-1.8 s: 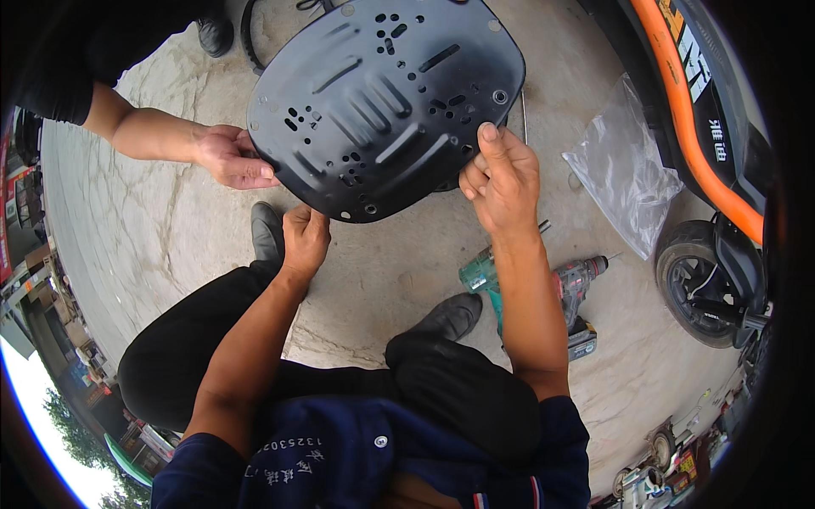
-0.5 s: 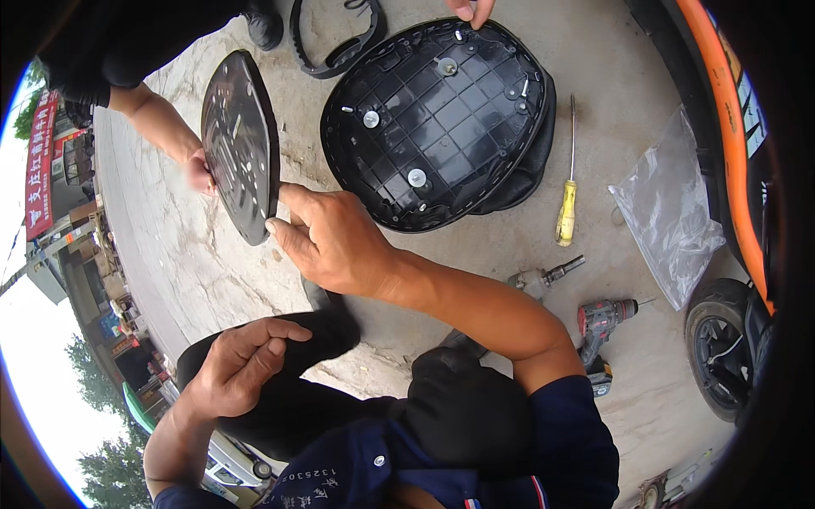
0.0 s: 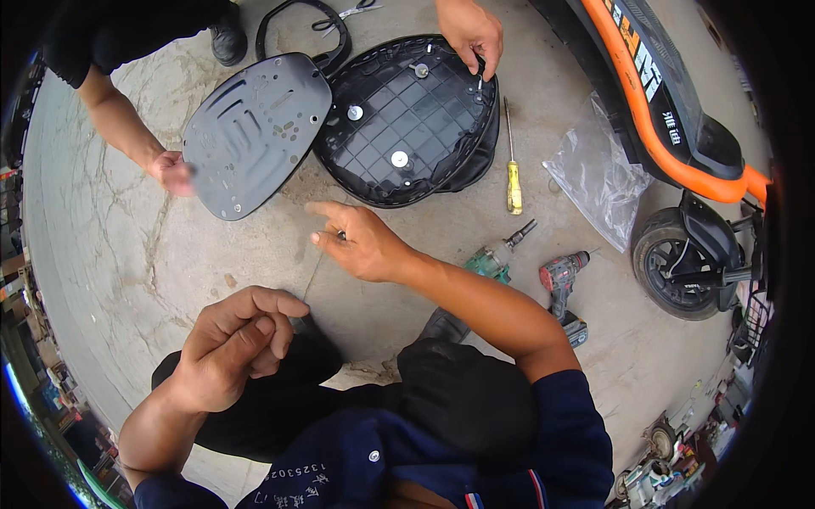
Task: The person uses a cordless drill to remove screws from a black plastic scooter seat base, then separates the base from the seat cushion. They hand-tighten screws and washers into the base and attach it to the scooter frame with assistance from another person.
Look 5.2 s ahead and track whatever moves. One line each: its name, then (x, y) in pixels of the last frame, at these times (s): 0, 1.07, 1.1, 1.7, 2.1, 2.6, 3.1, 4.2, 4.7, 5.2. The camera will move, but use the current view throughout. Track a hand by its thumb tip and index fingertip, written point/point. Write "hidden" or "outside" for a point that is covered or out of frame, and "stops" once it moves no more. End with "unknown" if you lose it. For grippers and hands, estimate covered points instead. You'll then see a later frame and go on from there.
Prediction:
left hand: (265, 325)/(301, 310) (224, 410)/(257, 436) (226, 409)/(259, 436) (231, 399)/(264, 427) (234, 401)/(262, 426) (239, 412)/(264, 428) (248, 414)/(268, 428) (249, 424)/(271, 429) (252, 418)/(272, 424) (260, 419)/(279, 406)
right hand: (316, 239)/(311, 210) (328, 297)/(343, 289) (326, 295)/(342, 287) (330, 304)/(344, 295) (332, 303)/(346, 295) (333, 304)/(346, 295) (335, 305)/(346, 296) (336, 305)/(348, 297) (337, 304)/(349, 294) (314, 235)/(323, 220)

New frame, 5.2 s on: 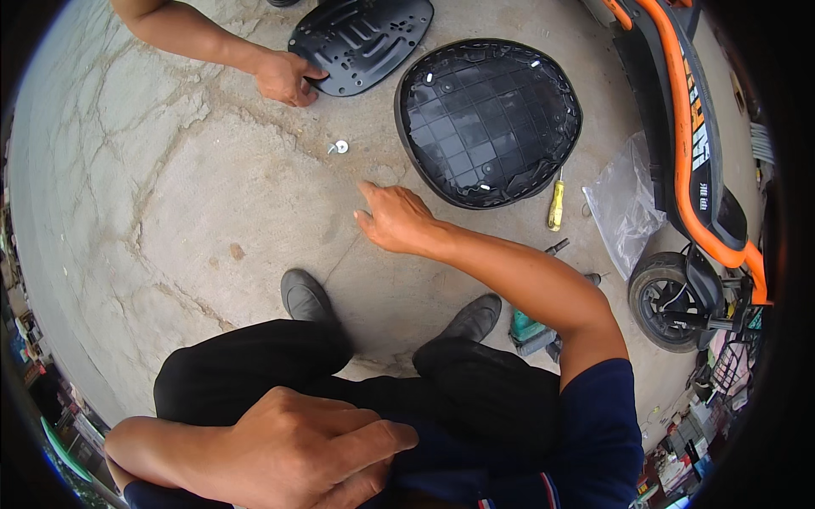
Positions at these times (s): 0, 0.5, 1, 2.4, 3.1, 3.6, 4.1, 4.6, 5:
short silver bolt: (332, 149) (332, 149) (339, 149) (298, 100) (345, 123) (336, 242) (361, 261) (366, 228) (373, 224)
large silver washer: (341, 146) (341, 146) (343, 148) (286, 98) (338, 121) (429, 285) (504, 294) (509, 231) (528, 219)
left hand: (379, 458)/(411, 441) (333, 457)/(355, 423) (315, 438)/(340, 416) (339, 455)/(346, 429) (343, 376)/(349, 345) (318, 246)/(324, 251) (350, 251)/(355, 273) (352, 214)/(358, 251) (350, 218)/(356, 254)
right hand: (361, 216)/(370, 200) (341, 168)/(351, 152) (345, 154)/(355, 145) (307, 104)/(318, 114) (358, 130)/(362, 142) (357, 250)/(368, 239) (371, 271)/(386, 247) (360, 254)/(367, 210) (373, 252)/(384, 210)

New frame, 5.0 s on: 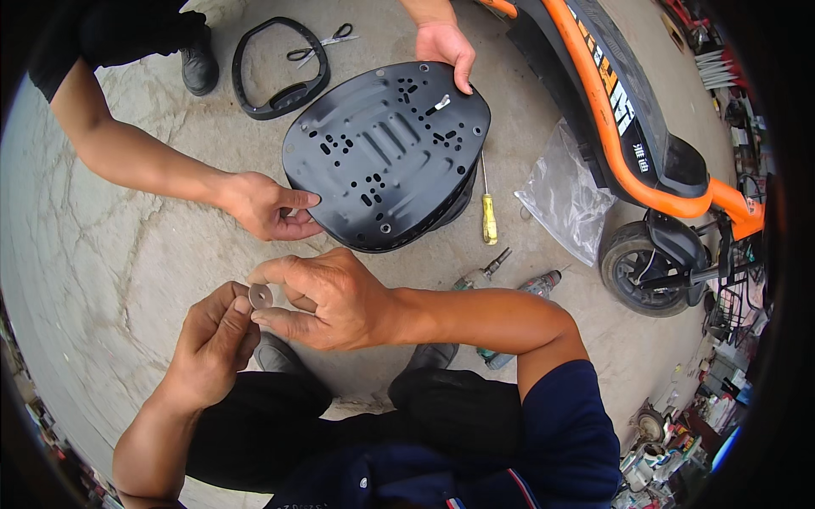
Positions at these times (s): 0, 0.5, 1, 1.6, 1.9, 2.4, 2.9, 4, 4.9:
short silver bolt: (257, 296) (224, 299) (140, 315) (119, 324) (116, 338) (116, 341) (122, 318) (169, 287) (160, 301)
large silver washer: (261, 296) (319, 309) (288, 270) stops
large silver washer: (265, 222) (265, 222) (265, 222) (265, 222) (266, 224) (268, 227) (260, 237) (256, 262) (252, 258)
left hand: (244, 293)/(262, 319) (207, 295)/(230, 310) (130, 323)/(152, 321) (106, 330)/(129, 330) (104, 346)/(128, 342) (106, 348)/(126, 345) (109, 325)/(133, 316) (158, 299)/(180, 294) (147, 309)/(173, 305)
right hand: (265, 316)/(262, 284) (323, 318)/(328, 305) (295, 274)/(302, 260) (281, 220)/(287, 212) (267, 225)/(275, 217) (275, 224)/(285, 223) (269, 238)/(277, 240) (266, 256)/(277, 258) (262, 255)/(266, 256)

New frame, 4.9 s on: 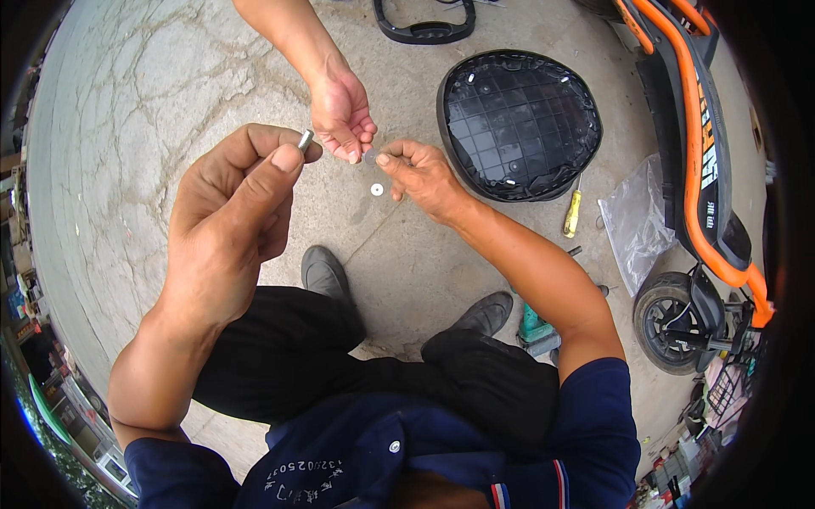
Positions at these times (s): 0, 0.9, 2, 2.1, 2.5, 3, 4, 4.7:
short silver bolt: (306, 140) (310, 143) (362, 169) (369, 169) (386, 166) (410, 162) (415, 166) (423, 179)
large silver washer: (373, 157) (384, 178) (442, 200) hidden hidden hidden hidden hidden
left hand: (288, 140)/(314, 154) (300, 142)/(316, 156) (353, 165)/(366, 183) (359, 163)/(368, 183) (380, 163)/(383, 184) (403, 159)/(404, 180) (411, 165)/(398, 190) (419, 186)/(408, 200)
right hand: (378, 160)/(376, 164) (379, 183)/(389, 191) (431, 202)/(408, 195) (422, 215)/(406, 210) (437, 239)/(443, 231) (441, 237)/(447, 233) (446, 244)/(450, 238) (452, 242)/(453, 237)

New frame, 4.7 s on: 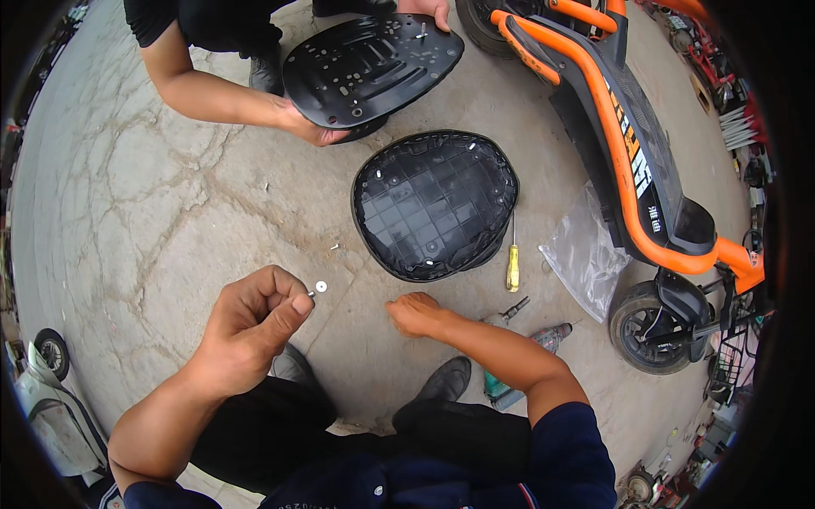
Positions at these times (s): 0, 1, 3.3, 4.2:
short silver bolt: (311, 294) (277, 272) hidden hidden
left hand: (305, 301)/(304, 311) (273, 272)/(279, 285) (280, 296)/(275, 322) (448, 380)/(435, 395)
right hand: (401, 320)/(403, 316) (407, 320)/(409, 318) (392, 277)/(388, 262) (419, 308)/(417, 302)

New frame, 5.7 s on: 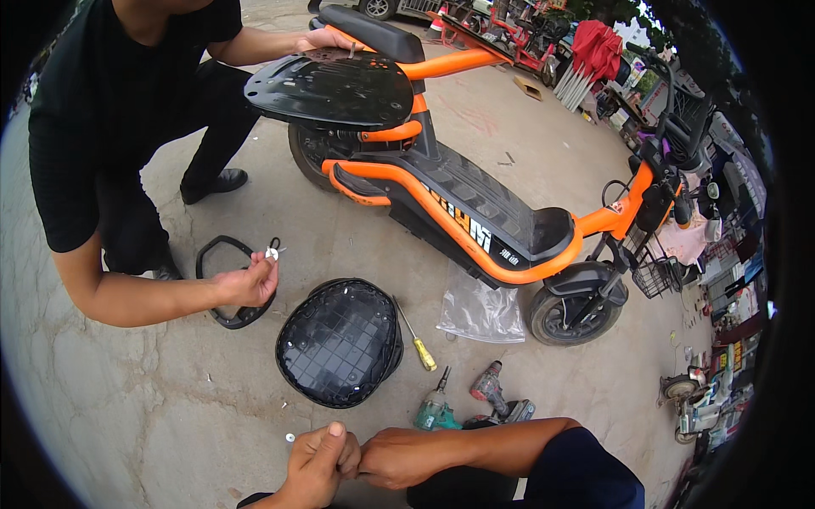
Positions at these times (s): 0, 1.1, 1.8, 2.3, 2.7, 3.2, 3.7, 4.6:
left hand: (339, 422)/(337, 462) (349, 432)/(341, 453) (327, 431)/(327, 471) (333, 437)/(327, 479) (335, 440)/(330, 482) unknown
right hand: (370, 479)/(369, 475) (373, 486)/(374, 482) (373, 485)/(374, 483) (375, 488)/(373, 486) (377, 491)/(373, 488) (377, 490)/(376, 486) stops

